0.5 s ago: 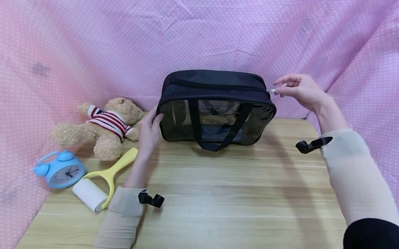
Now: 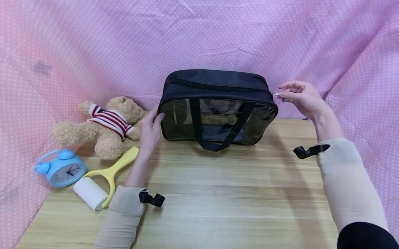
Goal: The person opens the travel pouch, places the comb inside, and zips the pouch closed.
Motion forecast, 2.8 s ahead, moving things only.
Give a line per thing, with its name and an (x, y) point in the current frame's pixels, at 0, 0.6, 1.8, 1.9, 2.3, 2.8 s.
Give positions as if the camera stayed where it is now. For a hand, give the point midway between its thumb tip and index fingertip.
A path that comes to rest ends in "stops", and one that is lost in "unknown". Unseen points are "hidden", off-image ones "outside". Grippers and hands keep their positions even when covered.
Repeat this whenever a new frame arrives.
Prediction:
right hand: (281, 90) (284, 94) (278, 114) (276, 115) (274, 117) (272, 118)

